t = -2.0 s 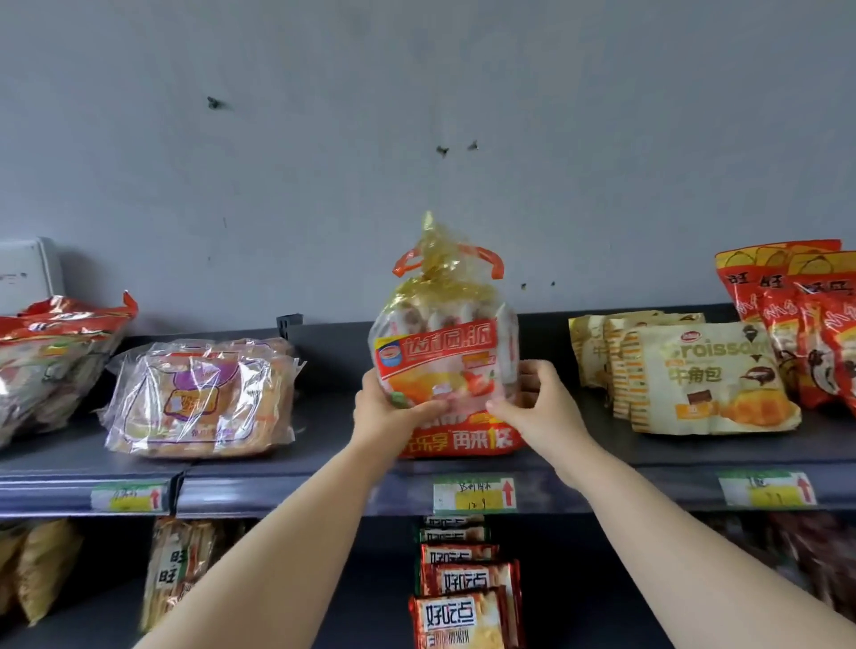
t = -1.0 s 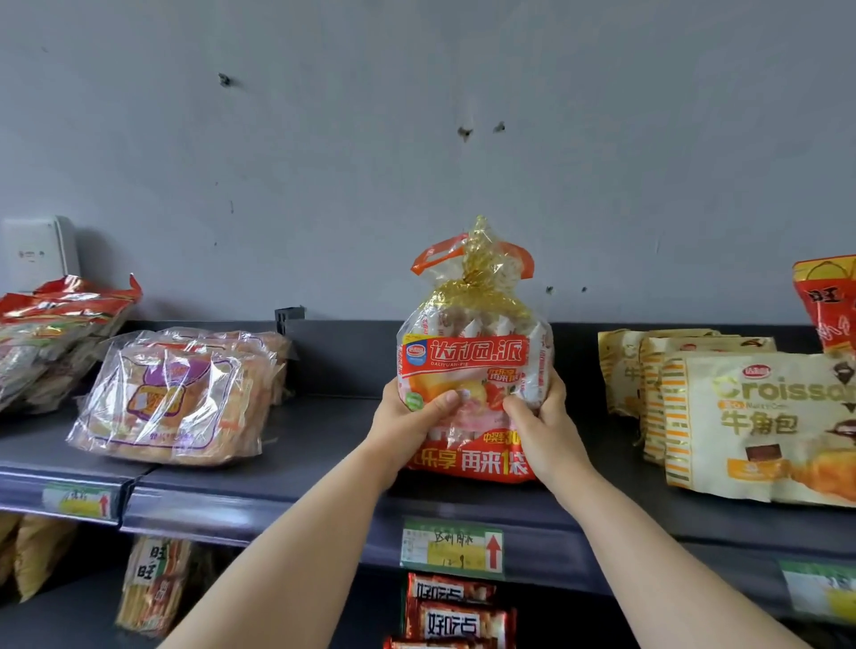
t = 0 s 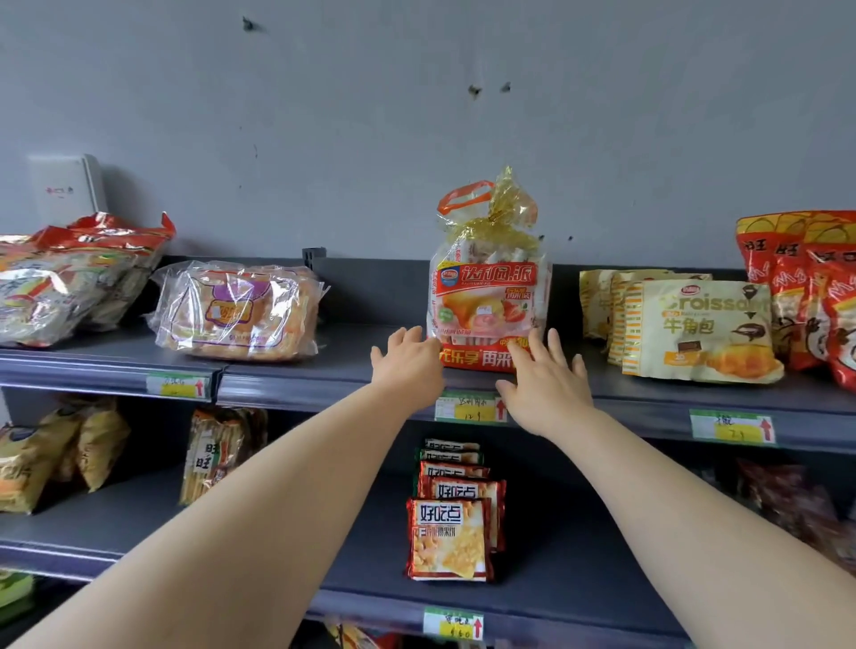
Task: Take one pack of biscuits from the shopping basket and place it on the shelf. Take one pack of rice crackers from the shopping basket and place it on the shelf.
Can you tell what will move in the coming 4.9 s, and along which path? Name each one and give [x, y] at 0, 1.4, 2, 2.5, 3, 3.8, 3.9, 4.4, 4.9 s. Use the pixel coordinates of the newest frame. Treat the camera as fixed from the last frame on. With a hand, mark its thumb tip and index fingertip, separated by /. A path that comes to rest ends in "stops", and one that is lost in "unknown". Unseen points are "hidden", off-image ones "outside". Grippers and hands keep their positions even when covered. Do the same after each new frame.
clear pastry pack with purple label: [238, 314] [237, 317] [226, 314] [240, 311] [253, 314] [269, 318] [262, 315] [258, 307] [269, 313]
left hand: [432, 363]/[437, 340] [147, 342]/[147, 326] [166, 289]/[145, 301] [192, 320]/[181, 286] [220, 241]/[226, 234] [248, 251]/[262, 253] [246, 261]/[264, 262] [221, 312]/[221, 262] [127, 303]/[139, 267]
right hand: [496, 374]/[510, 333] [203, 344]/[244, 302] [206, 321]/[273, 282] [214, 338]/[284, 273] [239, 332]/[223, 272] [256, 339]/[248, 279] [253, 337]/[254, 283] [271, 331]/[250, 278] [173, 322]/[162, 277]

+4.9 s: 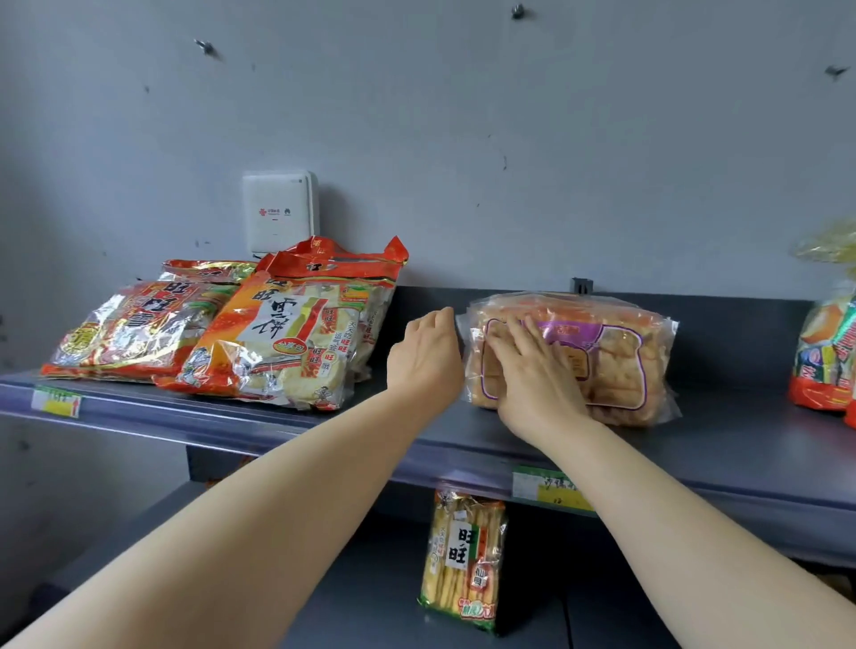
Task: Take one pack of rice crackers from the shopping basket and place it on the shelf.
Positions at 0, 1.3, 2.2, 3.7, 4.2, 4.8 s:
large orange rice cracker bag: [288, 328] [298, 297] [291, 293] [269, 298] [269, 298] [286, 298]
small red rice cracker bag: [140, 328] [140, 328] [140, 328] [176, 304] stops
left hand: [440, 357]/[447, 308] [284, 355]/[250, 280] [256, 348]/[232, 291] [155, 346]/[145, 294] [148, 323]/[122, 281] [262, 317]/[242, 292]
right hand: [508, 385]/[487, 323] [320, 366]/[327, 296] [279, 370]/[287, 328] [182, 341]/[194, 315] [173, 331]/[193, 304] [307, 314]/[360, 287]

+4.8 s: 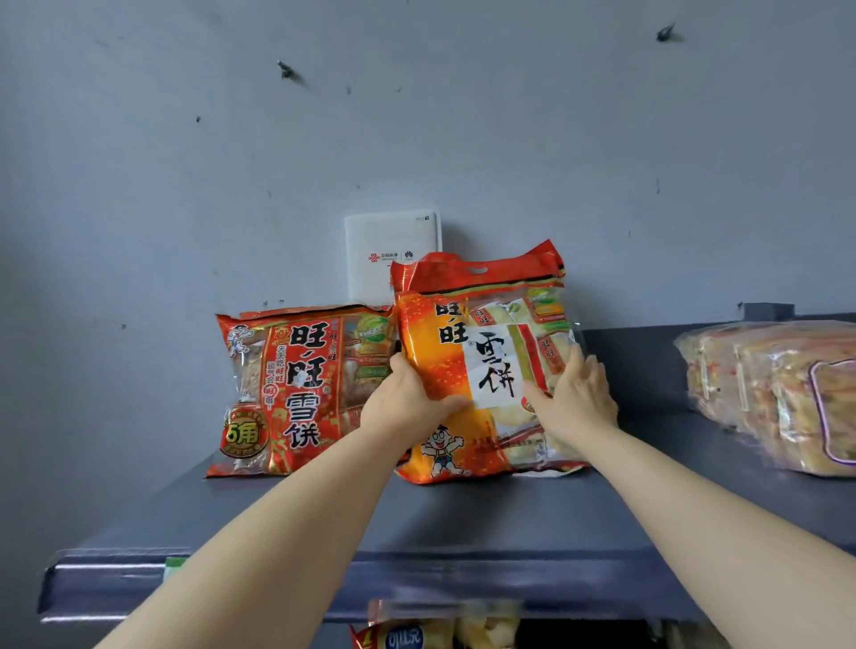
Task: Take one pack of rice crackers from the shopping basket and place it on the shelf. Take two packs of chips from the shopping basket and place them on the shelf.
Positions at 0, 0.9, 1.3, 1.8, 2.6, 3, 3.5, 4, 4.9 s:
large orange rice cracker bag: [488, 364] [501, 352] [482, 469] stops
yellow chip bag: [405, 636] [405, 636] [405, 636] [405, 636] outside outside outside outside outside
yellow chip bag: [488, 626] [488, 626] [488, 626] [488, 626] [490, 631] outside outside outside [437, 636]
left hand: [466, 393]/[409, 362] [477, 435]/[421, 351] [442, 442]/[463, 417] outside outside outside outside outside outside
right hand: [519, 382]/[578, 339] [536, 382]/[573, 327] [503, 460]/[502, 414] outside outside [473, 616]/[512, 612] outside outside [427, 640]/[463, 611]

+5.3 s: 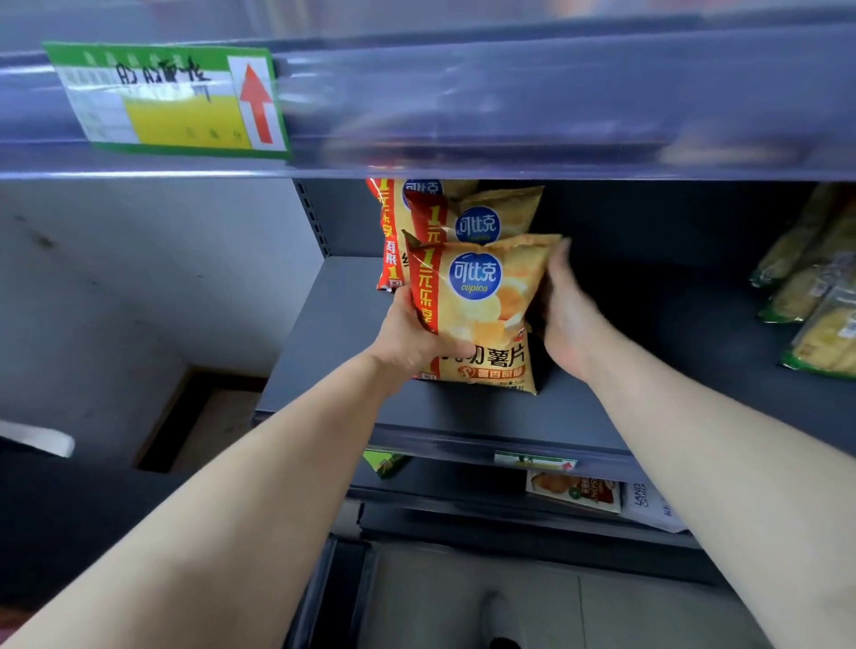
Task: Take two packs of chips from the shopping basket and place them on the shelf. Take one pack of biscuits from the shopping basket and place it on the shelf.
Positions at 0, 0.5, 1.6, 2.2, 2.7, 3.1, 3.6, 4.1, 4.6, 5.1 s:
yellow chip bag: [475, 308] [496, 314] [539, 322] [529, 313] stops
yellow chip bag: [488, 221] [490, 222] [536, 240] stops
yellow chip bag: [415, 201] [412, 202] [522, 190] [522, 178] stops
narrow pack of rice cracker sticks: [829, 328] [829, 328] [829, 328] [829, 328] [829, 328] [829, 328] [829, 328] outside outside outside
left hand: [481, 348]/[438, 294] [407, 190]/[452, 222] [444, 171]/[450, 211] [520, 378]/[473, 332] [492, 463]/[484, 417] [655, 538]/[630, 463] outside/[781, 361] outside outside outside
right hand: [536, 235]/[510, 263] [479, 327]/[521, 272] [520, 336]/[579, 274] [515, 382]/[570, 320] [610, 489]/[625, 420] [788, 561]/[803, 482] outside outside outside outside

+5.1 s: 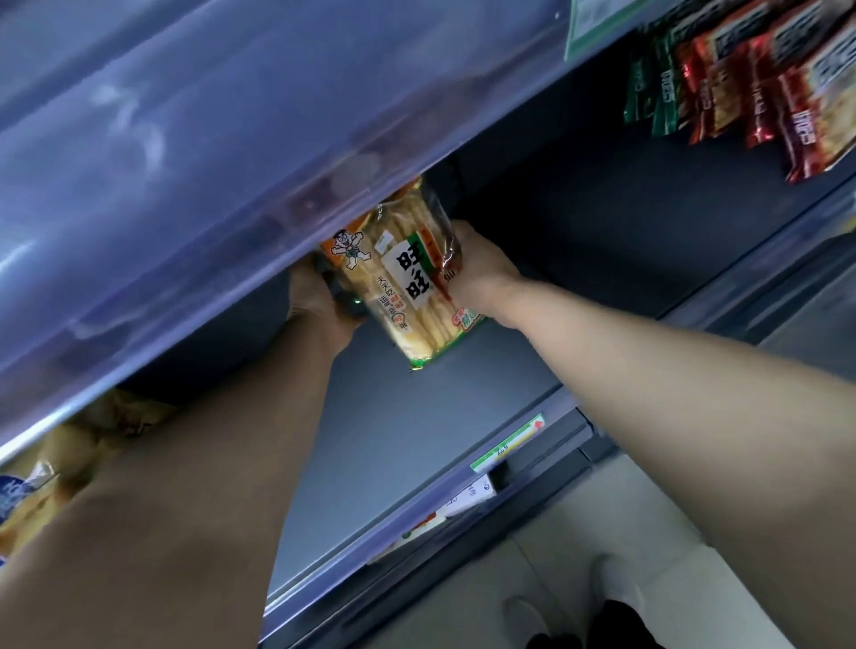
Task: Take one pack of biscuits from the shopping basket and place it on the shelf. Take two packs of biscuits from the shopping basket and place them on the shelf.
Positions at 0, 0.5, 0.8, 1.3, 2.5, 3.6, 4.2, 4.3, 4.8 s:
narrow pack of rice cracker sticks: [404, 274] [420, 284] [421, 285] [424, 294] [421, 274] stops
red biscuit pack: [820, 107] [820, 107] [820, 107] [820, 107] [820, 107] [820, 107] [818, 92] [821, 86] [785, 100]
left hand: [315, 230]/[357, 240] [338, 248]/[389, 248] [326, 267]/[376, 273] [456, 393]/[417, 374] [479, 430]/[456, 403] outside/[824, 194] outside/[753, 111] outside/[742, 90] outside/[724, 103]
right hand: [420, 275]/[432, 232] [434, 258]/[425, 208] [450, 274]/[445, 198] [500, 337]/[492, 295] [540, 391]/[539, 333] outside outside outside/[850, 39] [836, 110]/[793, 30]

